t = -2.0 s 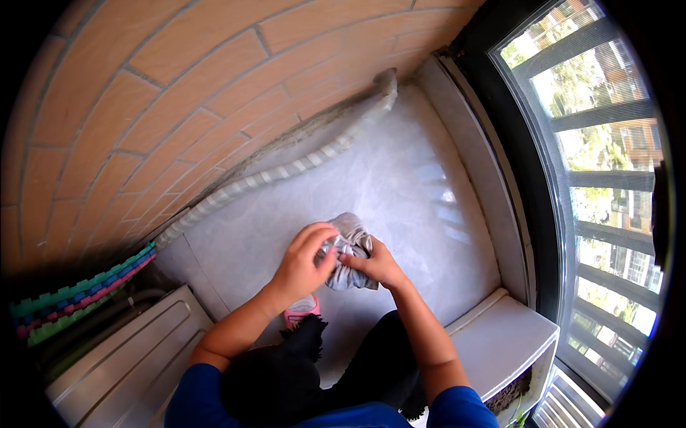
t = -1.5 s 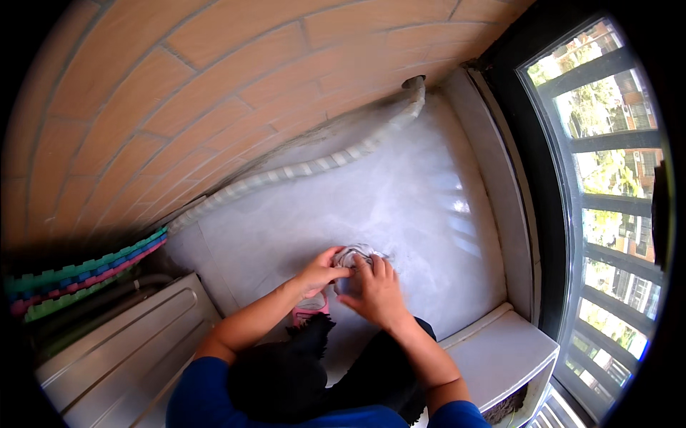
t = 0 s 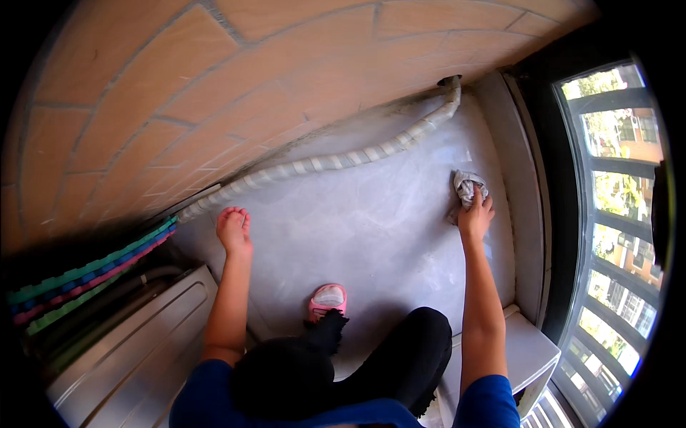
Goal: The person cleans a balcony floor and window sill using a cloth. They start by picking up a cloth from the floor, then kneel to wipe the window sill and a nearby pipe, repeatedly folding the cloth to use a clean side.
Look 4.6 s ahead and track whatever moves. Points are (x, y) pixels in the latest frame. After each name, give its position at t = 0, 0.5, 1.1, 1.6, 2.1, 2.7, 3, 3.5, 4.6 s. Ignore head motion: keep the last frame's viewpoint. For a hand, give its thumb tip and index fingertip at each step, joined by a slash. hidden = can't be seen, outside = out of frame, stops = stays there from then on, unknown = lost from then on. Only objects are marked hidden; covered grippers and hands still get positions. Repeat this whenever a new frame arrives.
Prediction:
grey cleaning cloth: (467, 190) (389, 204) (400, 212) (411, 207) (413, 205) (338, 182) (336, 148) (378, 131) (378, 192)
white tape-wrapped pipe: (328, 163) (328, 163) (328, 163) (328, 163) (328, 163) (328, 167) (328, 167) (332, 168) (348, 158)
left hand: (238, 214)/(232, 210) (257, 208)/(255, 205) (275, 209)/(272, 202) (294, 191)/(286, 164) (290, 203)/(292, 194) (296, 188)/(300, 170) (289, 192)/(293, 176) (286, 195)/(289, 181) (349, 215)/(352, 183)
right hand: (463, 206)/(475, 184) (401, 220)/(399, 198) (411, 230)/(408, 207) (407, 224)/(414, 202) (412, 224)/(417, 200) (347, 193)/(339, 174) (333, 163)/(327, 148) (368, 145)/(378, 127) (391, 208)/(383, 190)

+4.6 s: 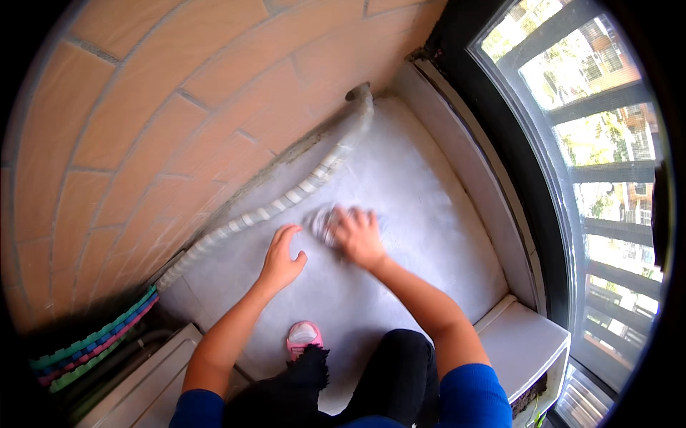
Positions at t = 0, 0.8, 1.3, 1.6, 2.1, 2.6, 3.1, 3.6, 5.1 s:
grey cleaning cloth: (327, 225) (378, 174) (389, 177) (311, 186) (359, 159) (381, 95) (382, 147) (342, 189) (389, 121)
left hand: (301, 256)/(296, 224) (284, 274)/(257, 235) (307, 264)/(279, 217) (324, 263)/(301, 212) (324, 265)/(298, 213) (325, 263)/(300, 209) (325, 264)/(300, 209) (324, 265)/(299, 212) (324, 268)/(297, 215)
right hand: (344, 237)/(331, 222) (378, 195)/(374, 175) (390, 200)/(393, 174) (329, 204)/(310, 191) (366, 183)/(359, 152) (389, 118)/(379, 96) (388, 131)/(379, 129) (359, 210)/(347, 192) (386, 118)/(394, 108)

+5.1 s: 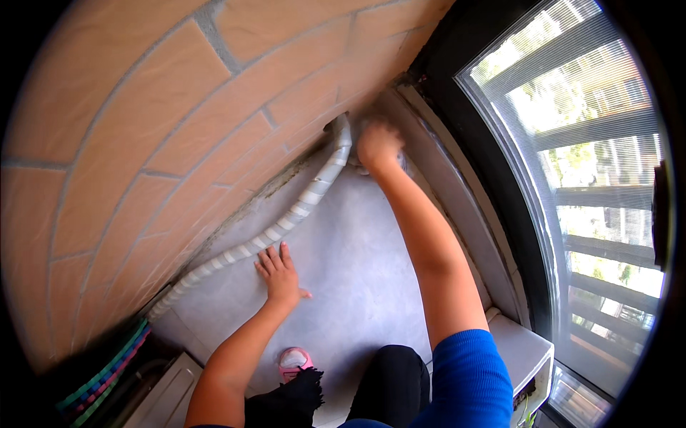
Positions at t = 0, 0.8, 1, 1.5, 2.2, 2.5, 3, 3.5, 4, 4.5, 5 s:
grey cleaning cloth: (370, 144) (410, 202) (408, 255) (441, 268) (474, 306) (450, 310) (452, 313) (460, 305) (404, 341) (437, 307) (454, 301)
left hand: (309, 295)/(279, 245) (309, 291)/(281, 240) (306, 293)/(278, 241) (304, 290)/(279, 237) (299, 288)/(277, 234) (294, 285)/(271, 232) unknown
right hand: (367, 142)/(375, 130) (408, 201)/(414, 191) (409, 243)/(412, 233) (453, 261)/(471, 253) (471, 310)/(486, 307) (457, 305)/(462, 304) (470, 310)/(472, 311) (472, 306)/(468, 310) (418, 336)/(424, 335) (443, 302)/(453, 300) (461, 299)/(473, 289)

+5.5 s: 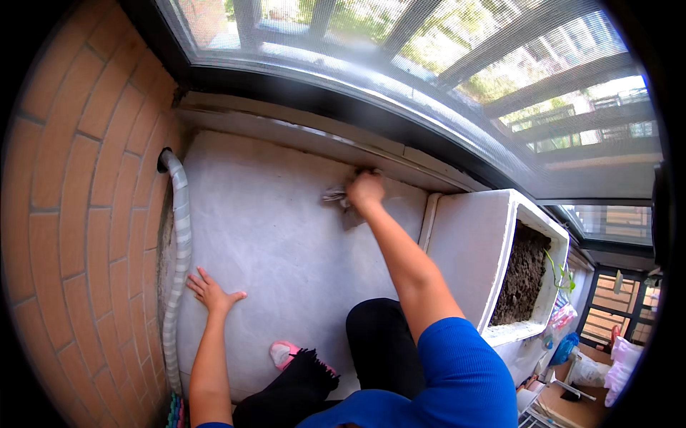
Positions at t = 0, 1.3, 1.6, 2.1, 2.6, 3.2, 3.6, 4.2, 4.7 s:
grey cleaning cloth: (345, 199) (274, 232) (306, 184) (252, 206) (231, 181) (253, 211) (250, 231) (228, 167) (231, 176)
right hand: (349, 182)/(361, 178) (288, 242)/(276, 230) (298, 171)/(309, 154) (266, 211)/(251, 202) (244, 184)/(234, 181) (279, 213)/(244, 205) (265, 237)/(250, 234) (210, 148)/(208, 130) (210, 167)/(206, 149)

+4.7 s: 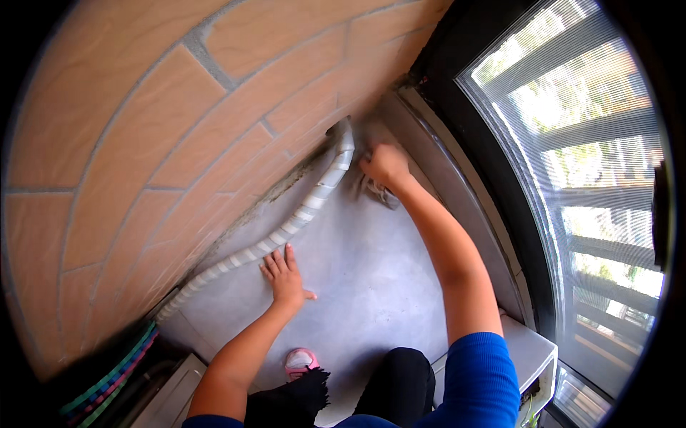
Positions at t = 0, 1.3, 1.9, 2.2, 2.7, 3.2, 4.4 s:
grey cleaning cloth: (376, 184) (410, 160) (394, 168) (408, 160) (403, 161) (397, 162) (409, 160)
right hand: (365, 160)/(370, 140) (378, 135)/(378, 123) (360, 165)/(357, 161) (370, 144)/(369, 142) (366, 161)/(363, 156) (363, 151)/(360, 145) (365, 153)/(364, 135)

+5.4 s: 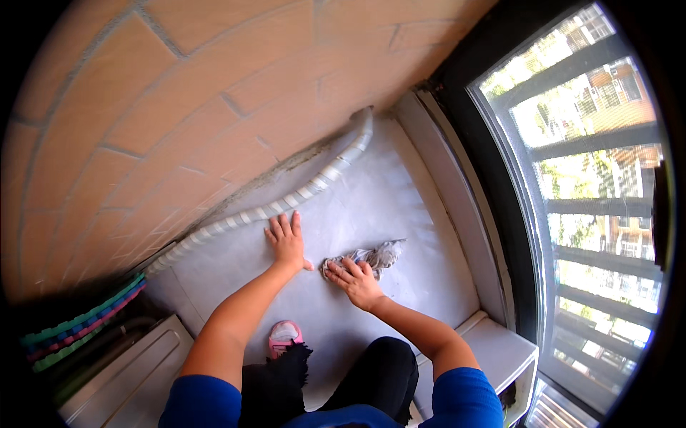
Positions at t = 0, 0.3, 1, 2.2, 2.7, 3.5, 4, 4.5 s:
grey cleaning cloth: (363, 260) (361, 265) (368, 266) (354, 278) (339, 275) (344, 294) (335, 288) (320, 264)
left hand: (312, 267)/(293, 213) (308, 265)/(291, 212) (350, 258)/(351, 248) (339, 287)/(340, 271) (319, 292)/(314, 279) (318, 293)/(325, 289) (301, 283)/(292, 276) (303, 291)/(292, 254)
right hand: (346, 283)/(330, 270) (352, 294)/(344, 279) (389, 262)/(396, 257) (363, 292)/(371, 269) (342, 295)/(346, 286) (361, 325)/(363, 310) (365, 288)/(377, 275) (343, 277)/(338, 258)

